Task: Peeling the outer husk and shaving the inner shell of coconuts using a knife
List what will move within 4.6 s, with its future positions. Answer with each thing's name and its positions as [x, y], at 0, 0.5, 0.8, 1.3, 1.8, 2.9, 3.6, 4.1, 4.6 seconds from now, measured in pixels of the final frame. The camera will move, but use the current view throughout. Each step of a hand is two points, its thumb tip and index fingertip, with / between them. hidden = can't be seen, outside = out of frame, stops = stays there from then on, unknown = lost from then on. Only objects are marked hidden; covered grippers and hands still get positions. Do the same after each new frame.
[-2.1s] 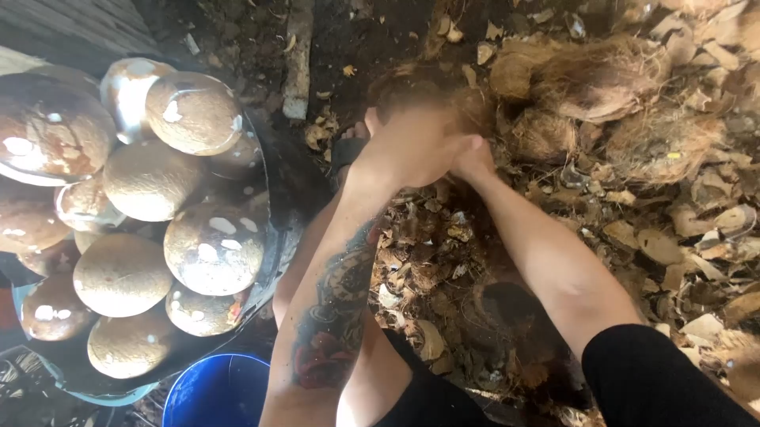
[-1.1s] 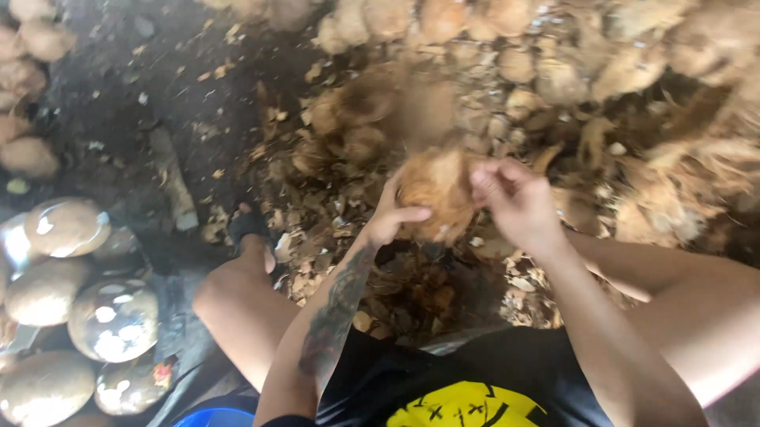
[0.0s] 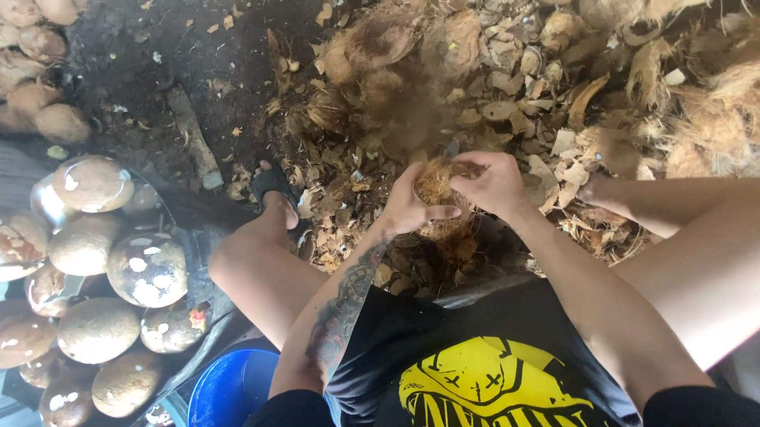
brown fibrous coconut: [442, 199] [449, 194] [453, 192] [455, 195] [457, 194] [516, 186] [492, 201] [443, 196] [428, 197]
strip of coconut husk: hidden hidden hidden hidden hidden [547, 114] [598, 114] hidden hidden
left hand: [458, 215]/[437, 173] [472, 217]/[446, 163] [480, 209]/[448, 161] [485, 212]/[447, 165] [475, 218]/[448, 164] [524, 175]/[490, 147] [492, 223]/[514, 172] [437, 182]/[460, 163] [400, 164]/[433, 166]
right hand: [450, 181]/[451, 161] [446, 164]/[445, 154] [451, 154]/[451, 153] [450, 161]/[448, 161] [440, 152]/[439, 153] [596, 65]/[590, 79] [568, 96]/[562, 113] outside unknown

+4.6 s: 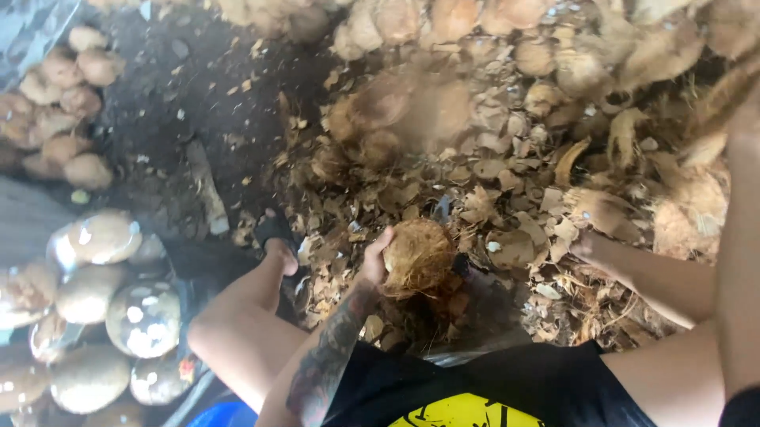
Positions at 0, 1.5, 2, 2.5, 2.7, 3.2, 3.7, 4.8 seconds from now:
brown fibrous coconut: [418, 255] [424, 272] [394, 246] [379, 245] [370, 250] [378, 249] [380, 255] [386, 255]
curved knife with dark handle: [444, 211] [444, 211] [444, 211] [444, 211] [444, 211] [441, 258] [371, 359] [358, 345]
left hand: [391, 223]/[424, 224] [409, 221]/[434, 219] [364, 230]/[390, 226] [345, 223]/[368, 217] [326, 225]/[365, 208] [333, 230]/[366, 220] [350, 247]/[373, 236] [362, 244]/[376, 228]

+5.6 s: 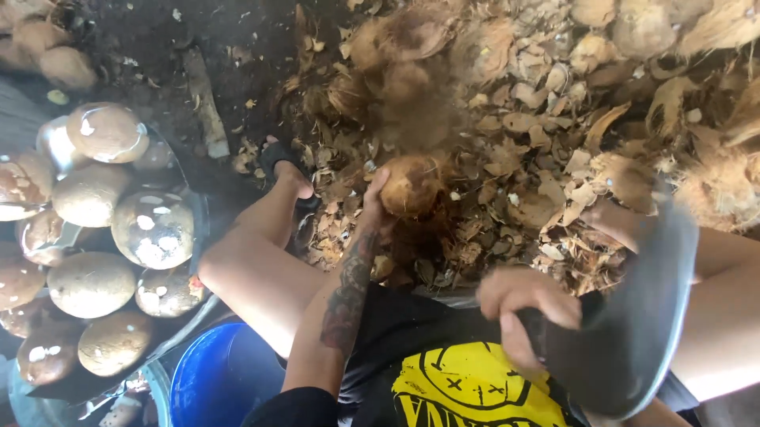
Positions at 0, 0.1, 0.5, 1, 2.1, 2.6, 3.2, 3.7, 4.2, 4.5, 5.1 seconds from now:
brown fibrous coconut: [412, 186] [414, 189] [404, 190] [316, 141] outside outside outside outside outside outside [76, 368]
curved knife with dark handle: [629, 326] [515, 238] [492, 191] [419, 183] [253, 349] [272, 335] [279, 330] [282, 328] [279, 330] [264, 318] [309, 155]
left hand: [381, 160]/[409, 159] [383, 162]/[409, 163] [372, 168]/[399, 168] [249, 146]/[283, 116] outside/[127, 414] outside/[137, 411] outside/[148, 406] [173, 423]/[157, 399] [180, 407]/[162, 401] [173, 405]/[131, 416] [39, 355]/[59, 335]
right hand: [491, 301]/[482, 301] [464, 274]/[463, 263] [480, 265]/[487, 284] [460, 258]/[462, 272] [292, 340]/[299, 338] [300, 330]/[314, 324] [308, 327]/[320, 321] [314, 327]/[326, 321] [322, 332]/[333, 327] [316, 332]/[321, 333] [338, 240]/[326, 237]

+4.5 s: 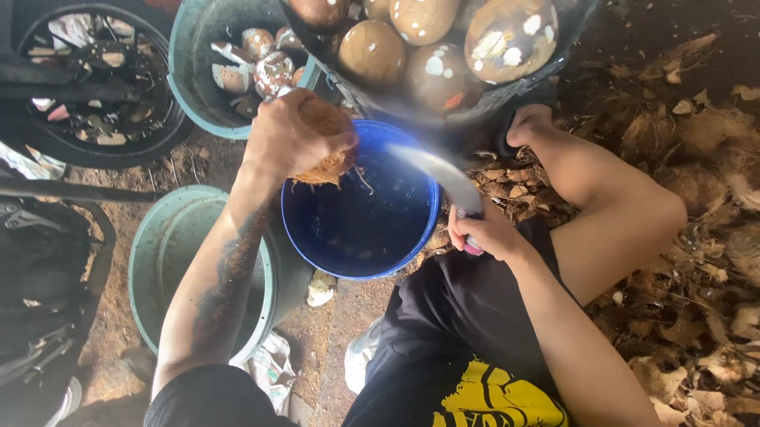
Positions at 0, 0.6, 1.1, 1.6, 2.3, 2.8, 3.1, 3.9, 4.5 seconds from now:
brown fibrous coconut: [318, 140] [415, 50] outside [639, 266] [612, 262] [621, 266] [616, 270] [624, 266] [613, 267]
curved knife with dark handle: [449, 180] outside outside outside [621, 327] [615, 358] [724, 393] outside outside
left hand: [353, 142]/[319, 108] [440, 12]/[433, 15] outside [660, 225]/[655, 251] [624, 233]/[622, 246] [645, 227]/[638, 248] [636, 229]/[633, 248] [638, 234]/[639, 246] [630, 237]/[626, 249]
right hand: [455, 235]/[460, 241] [683, 245]/[685, 233] [687, 379]/[717, 391] [647, 415]/[655, 424] [572, 362]/[572, 365] [581, 367]/[572, 370] [629, 397]/[628, 403] [612, 372]/[592, 380] [596, 367]/[622, 352]

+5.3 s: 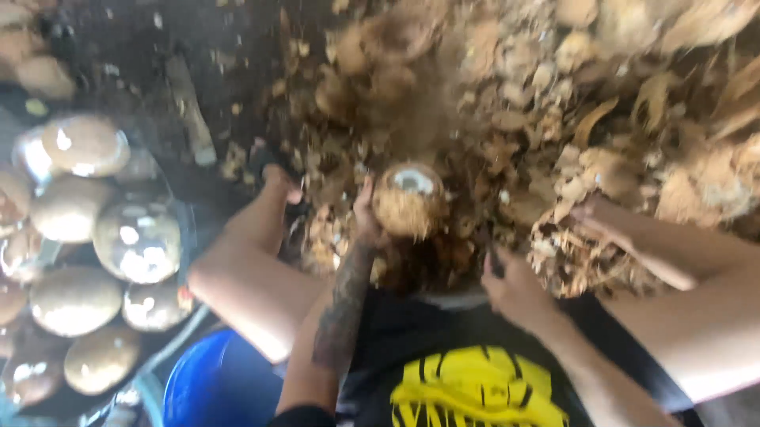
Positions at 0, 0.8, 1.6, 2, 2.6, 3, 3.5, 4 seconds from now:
curved knife with dark handle: [492, 243] [581, 318] [482, 253] [455, 232] [463, 240] [530, 295] [636, 364] [623, 322]
left hand: [372, 174]/[399, 171] [377, 175]/[409, 178] [386, 175]/[410, 175] [393, 176]/[411, 176] [381, 170]/[414, 180] [382, 175]/[412, 185] [385, 179]/[409, 180] [381, 174]/[403, 169]
right hand: [482, 273]/[482, 289] [469, 272]/[467, 267] [480, 283]/[478, 289] [469, 271]/[468, 285] [469, 284]/[475, 293] [480, 290]/[478, 282] [543, 302]/[494, 305] [489, 291]/[491, 296]

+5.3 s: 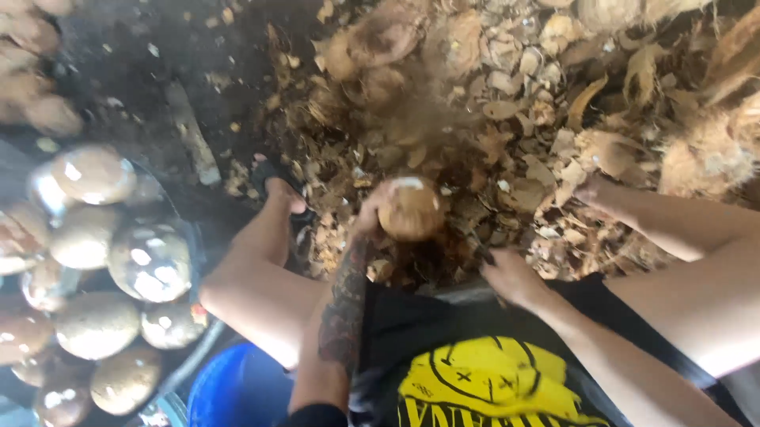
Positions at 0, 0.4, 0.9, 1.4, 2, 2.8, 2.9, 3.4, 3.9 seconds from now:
brown fibrous coconut: [410, 208] [405, 207] [404, 203] [399, 196] [406, 202] [400, 206] [399, 202] [395, 202] [402, 199]
curved knife with dark handle: [475, 243] [606, 340] [663, 309] [602, 235] [659, 318] [487, 239] [490, 233] [482, 235] [474, 241]
left hand: [389, 194]/[403, 189] [384, 177]/[406, 182] [384, 191]/[398, 183] [383, 183]/[394, 171] [388, 181]/[408, 176] [370, 174]/[401, 185] [367, 173]/[399, 181] [367, 170]/[397, 173] [374, 172]/[402, 176]
right hand: [476, 268]/[476, 278] [474, 267]/[468, 258] [496, 278]/[500, 295] [515, 286]/[501, 288] [474, 263]/[475, 279] [473, 273]/[476, 282] [476, 274]/[485, 281] [478, 267]/[486, 292] [472, 272]/[475, 270]

